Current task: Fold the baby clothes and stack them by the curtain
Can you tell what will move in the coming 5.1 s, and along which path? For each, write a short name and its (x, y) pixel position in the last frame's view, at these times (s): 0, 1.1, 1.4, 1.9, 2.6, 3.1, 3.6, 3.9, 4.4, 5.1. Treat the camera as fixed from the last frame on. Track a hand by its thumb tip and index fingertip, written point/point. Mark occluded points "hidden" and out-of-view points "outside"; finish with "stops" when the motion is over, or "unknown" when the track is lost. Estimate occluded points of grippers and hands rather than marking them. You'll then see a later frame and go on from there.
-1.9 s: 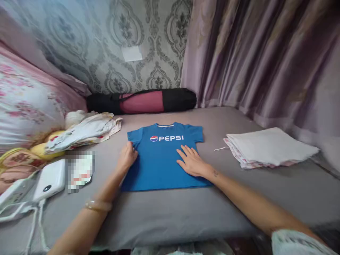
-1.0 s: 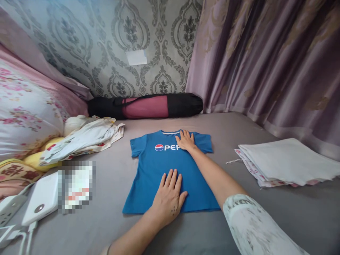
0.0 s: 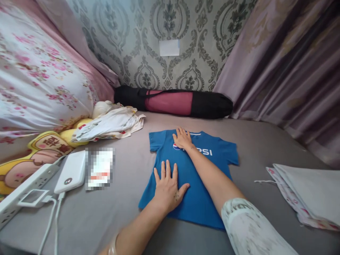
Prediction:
blue Pepsi T-shirt: (189, 175) (189, 175) (189, 175) (190, 171) (189, 170) (184, 170) (184, 169) (184, 170) (180, 169) (180, 170)
left hand: (189, 184)/(176, 164) (187, 181)/(179, 168) (215, 164)/(211, 163) (242, 157)/(232, 151) (226, 139)/(224, 140) (204, 137)/(202, 137) (204, 143)/(201, 134) (199, 145)/(202, 134) stops
right hand: (174, 134)/(177, 129) (236, 209)/(224, 191) (235, 186)/(234, 195) (232, 200)/(240, 212) (239, 211)/(245, 214) (230, 213)/(226, 205) (227, 210)/(220, 187) (223, 214)/(214, 191) (207, 152)/(207, 146) (208, 143)/(210, 136)

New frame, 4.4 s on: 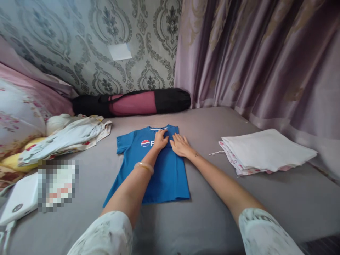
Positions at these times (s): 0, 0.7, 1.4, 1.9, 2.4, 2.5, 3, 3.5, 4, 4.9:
left hand: (167, 137)/(169, 130) (165, 136)/(168, 129) (164, 137)/(167, 129) (165, 136)/(168, 129) (166, 138)/(170, 127) (165, 138)/(169, 126) (169, 140)/(173, 139) (160, 136)/(164, 130) (158, 137)/(159, 133) (142, 162)/(142, 156)
right hand: (170, 141)/(173, 136) (172, 132)/(175, 127) (168, 151)/(171, 142) (166, 180)/(166, 164) (176, 133)/(174, 130) (175, 132)/(174, 129) (180, 131)/(175, 129) (166, 133)/(172, 128) unknown

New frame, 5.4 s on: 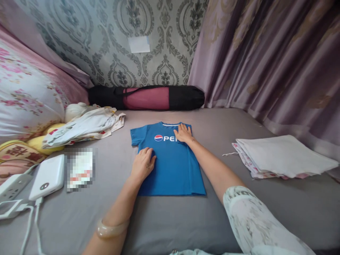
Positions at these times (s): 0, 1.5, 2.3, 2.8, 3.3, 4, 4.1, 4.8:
right hand: (175, 129)/(179, 125) (129, 139)/(133, 134) (159, 125)/(160, 124) (170, 132)/(169, 129) (170, 128)/(170, 126) (157, 122)/(157, 124) (157, 122)/(158, 123) (152, 130)/(154, 124)

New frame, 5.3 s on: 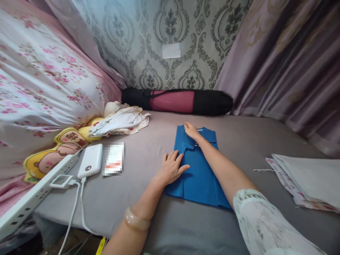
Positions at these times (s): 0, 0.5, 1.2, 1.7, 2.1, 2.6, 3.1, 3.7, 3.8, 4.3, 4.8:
left hand: (189, 167)/(183, 154) (185, 162)/(182, 153) (180, 161)/(179, 153) (179, 158)/(178, 152) (179, 159)/(179, 154) (178, 159)/(178, 154) (178, 160)/(179, 154) (189, 170)/(183, 156) (189, 170)/(184, 156) (189, 189)/(183, 169) (187, 208)/(185, 182)
right hand: (185, 126)/(183, 125) (193, 134)/(193, 133) (184, 137)/(179, 135) (182, 133)/(178, 132) (175, 135)/(179, 129) (177, 133)/(179, 127) (178, 135)/(180, 130) (202, 163)/(205, 152) (201, 164)/(205, 152) (204, 187)/(206, 169) (214, 206)/(212, 183)

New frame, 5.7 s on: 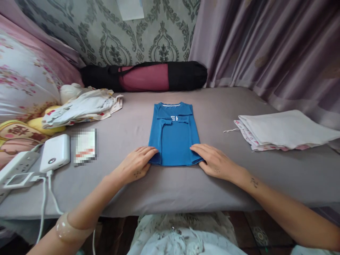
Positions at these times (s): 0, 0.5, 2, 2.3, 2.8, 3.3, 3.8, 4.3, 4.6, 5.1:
blue Pepsi T-shirt: (174, 135) (174, 127) (174, 126) (174, 123) (174, 124) (176, 136) (177, 131) (176, 125) stops
left hand: (146, 162)/(160, 153) (152, 142)/(151, 147) (167, 147)/(169, 146) (166, 144)/(169, 142) (152, 144)/(162, 139) (145, 158)/(160, 153) (156, 125)/(151, 128) (155, 113)/(156, 114) (157, 113)/(156, 114) (156, 113)/(154, 116)
right hand: (203, 159)/(189, 149) (197, 141)/(197, 146) (185, 149)/(180, 141) (187, 147)/(181, 137) (198, 142)/(185, 137) (212, 158)/(194, 151) (200, 128)/(201, 132) (196, 113)/(195, 115) stops

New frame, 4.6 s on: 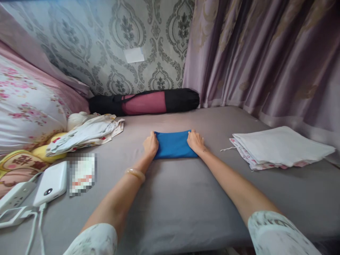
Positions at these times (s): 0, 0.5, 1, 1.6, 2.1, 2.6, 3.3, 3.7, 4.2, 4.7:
left hand: (155, 135)/(155, 136) (154, 135)/(152, 138) (156, 151)/(151, 148) (150, 157)/(150, 146) (166, 142)/(167, 135) (169, 144)/(167, 138) (170, 141)/(166, 135) (162, 141)/(159, 136) (156, 140)/(156, 135) (151, 138)/(154, 136)
right hand: (190, 132)/(191, 134) (190, 134)/(192, 136) (179, 139)/(182, 134) (176, 143)/(180, 136) (170, 143)/(169, 134) (171, 144)/(169, 137) (175, 140)/(178, 134) (182, 139)/(185, 133) (167, 142)/(170, 135) (160, 142)/(163, 135)

